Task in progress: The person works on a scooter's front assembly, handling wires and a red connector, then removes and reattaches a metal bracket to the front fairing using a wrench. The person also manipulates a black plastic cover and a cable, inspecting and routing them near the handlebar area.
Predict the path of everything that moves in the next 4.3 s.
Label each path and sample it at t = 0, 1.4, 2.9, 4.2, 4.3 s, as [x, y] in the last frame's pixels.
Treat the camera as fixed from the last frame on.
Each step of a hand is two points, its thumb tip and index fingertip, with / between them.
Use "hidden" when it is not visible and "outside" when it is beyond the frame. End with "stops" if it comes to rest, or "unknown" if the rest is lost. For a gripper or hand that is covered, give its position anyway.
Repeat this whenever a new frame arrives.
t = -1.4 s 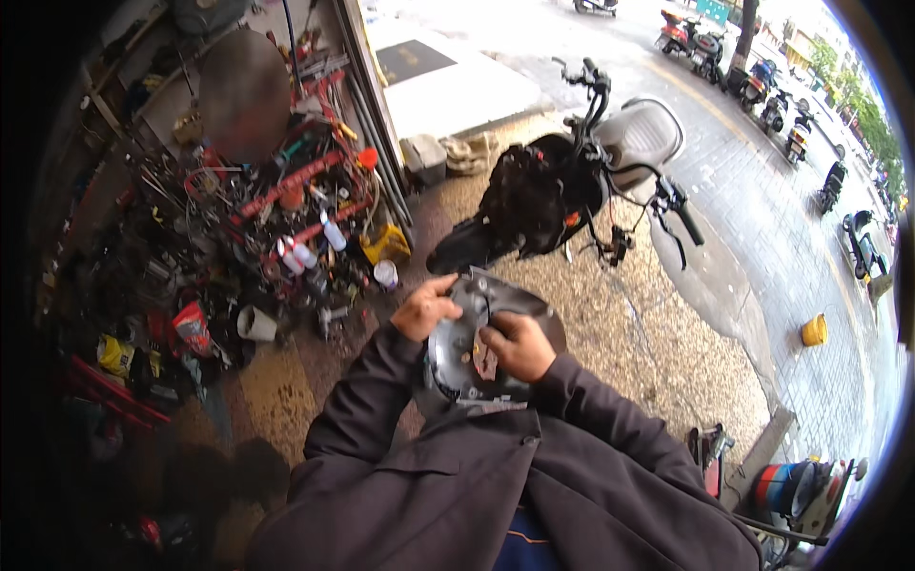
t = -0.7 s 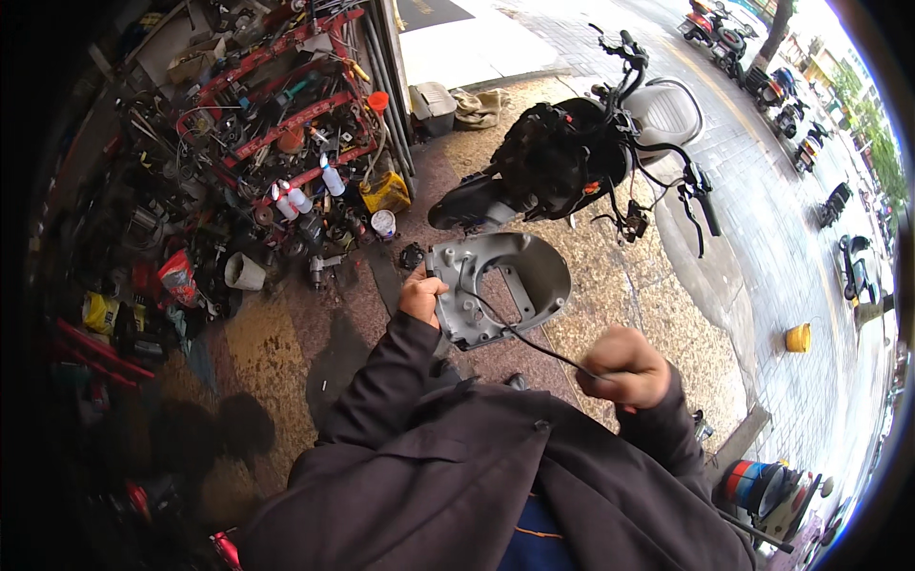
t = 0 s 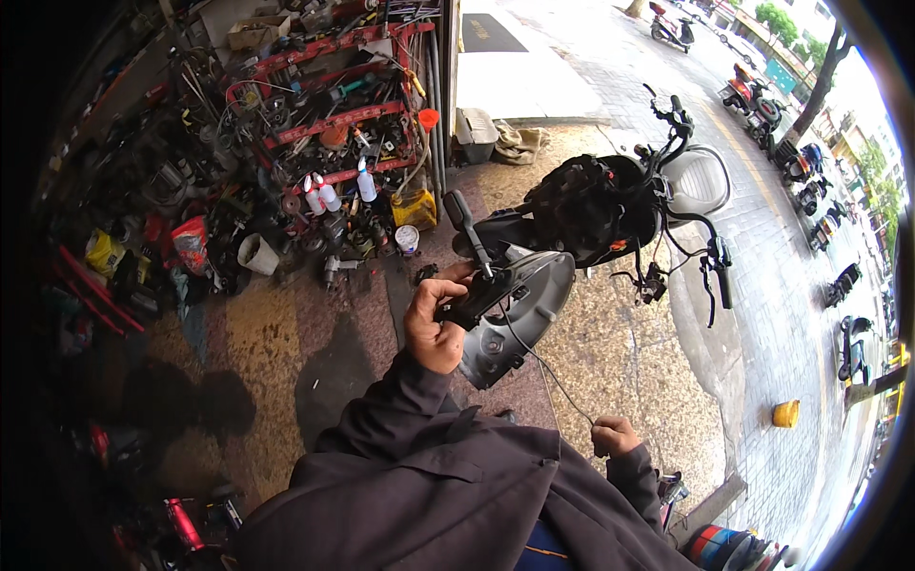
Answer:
black and grey plastic fairing: [512, 314] [503, 348] [572, 392] [539, 402] [534, 396]
black cable with red connector: [548, 371] [605, 353] [612, 328] [588, 335] [580, 328]
black turn signal stalk: [463, 221] hidden [606, 376] hidden hidden
left hand: [456, 308]/[458, 291] [453, 321]/[477, 293] [610, 334]/[601, 340] [583, 337]/[586, 343] [577, 335]/[587, 325]
right hand: [594, 430]/[596, 441] [701, 351]/[692, 349] [644, 342]/[634, 299] [610, 339]/[614, 329] [604, 330]/[607, 326]

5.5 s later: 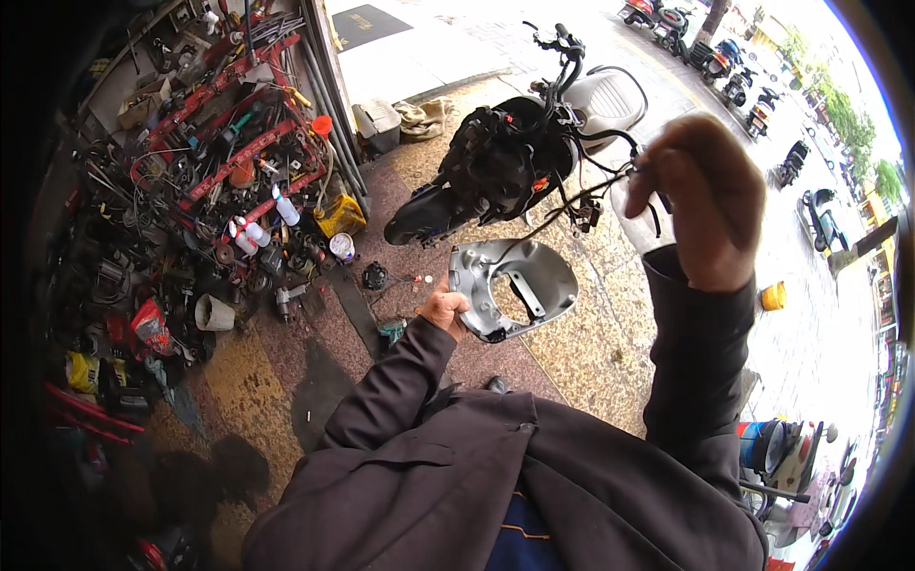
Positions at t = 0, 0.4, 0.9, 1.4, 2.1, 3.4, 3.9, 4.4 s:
black and grey plastic fairing: [512, 288] [527, 265] [546, 267] [530, 330] [501, 328] [488, 354] [486, 360] [476, 369]
black cable with red connector: [563, 208] [647, 235] [605, 328] [602, 356] [595, 396] [590, 406] [597, 415] hidden
black turn signal stalk: hidden hidden [442, 202] [449, 250] [422, 242] [450, 259] [462, 273] [432, 268]
left hand: [464, 305]/[475, 275] [458, 290]/[483, 249] [478, 298]/[475, 211] [477, 341]/[490, 266] [474, 335]/[477, 284] [498, 315]/[475, 288] [493, 325]/[479, 303] [458, 314]/[454, 311]
right hand: [670, 158]/[651, 151] [826, 228]/[802, 214] [696, 272]/[668, 234] [509, 327]/[513, 309] [474, 336]/[459, 314] [463, 376]/[445, 353] [457, 374]/[436, 327] [461, 386]/[444, 355]

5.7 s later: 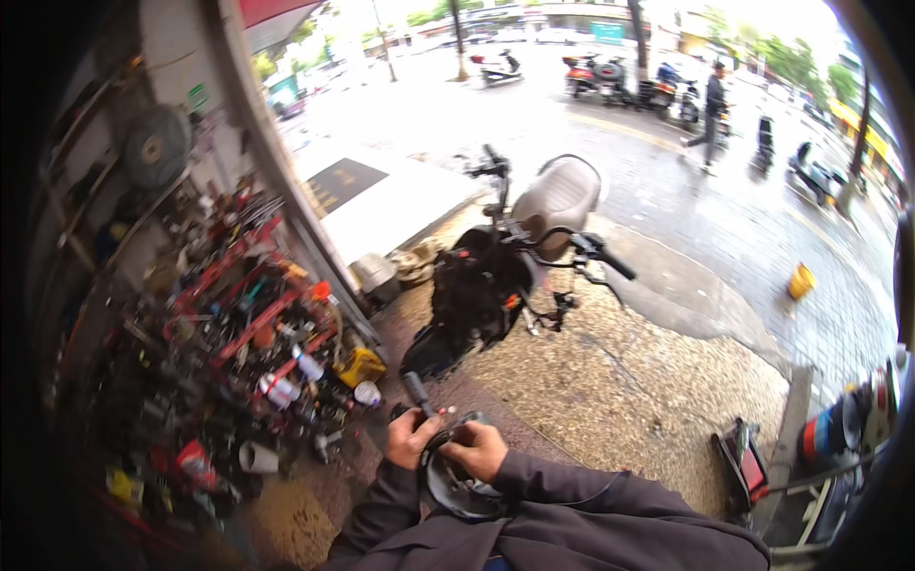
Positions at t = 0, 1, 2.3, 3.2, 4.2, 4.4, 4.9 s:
black and grey plastic fairing: [460, 468] [513, 459] [490, 466] [533, 457] [520, 460] stops
black cable with red connector: [579, 500] [610, 510] [581, 541] hidden [607, 534] stops
black turn signal stalk: [416, 390] [484, 376] [476, 381] [523, 372] [510, 374] [512, 373] [520, 377]
left hand: [434, 417]/[436, 422] [495, 405]/[494, 407] [483, 409]/[482, 410] [529, 401]/[526, 401] [516, 403]/[515, 405] [518, 403]/[516, 404] [526, 406]/[524, 408]
right hand: [441, 448]/[447, 443] [493, 435]/[497, 430] [478, 435]/[484, 433] [525, 425]/[521, 426] [515, 426]/[513, 428] [516, 426]/[516, 426] [525, 430]/[525, 426]

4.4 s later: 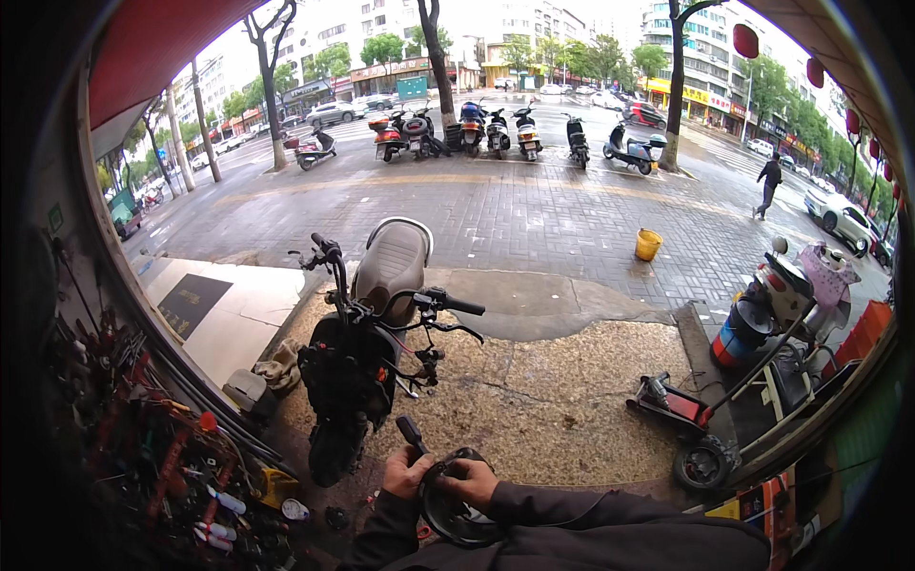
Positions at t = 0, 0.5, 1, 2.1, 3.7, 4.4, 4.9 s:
black and grey plastic fairing: [460, 500] [467, 500] [469, 501] [462, 498] [443, 502] [430, 509] [462, 500]
black cable with red connector: [579, 517] [584, 517] hidden hidden [548, 526] [530, 531] [557, 502]
black turn signal stalk: [410, 433] [419, 433] [421, 432] [419, 429] [400, 433] [386, 434] [404, 434]
left hand: [429, 455]/[428, 456] [437, 455]/[436, 457] [438, 454]/[440, 455] [437, 451]/[436, 455] [417, 456]/[417, 461] [404, 459]/[404, 463] [426, 456]/[426, 459]
right hand: [438, 474]/[438, 475] [448, 474]/[447, 472] [451, 473]/[451, 474] [447, 470]/[445, 470] [423, 478]/[422, 477] [410, 479]/[406, 478] [432, 476]/[428, 479]

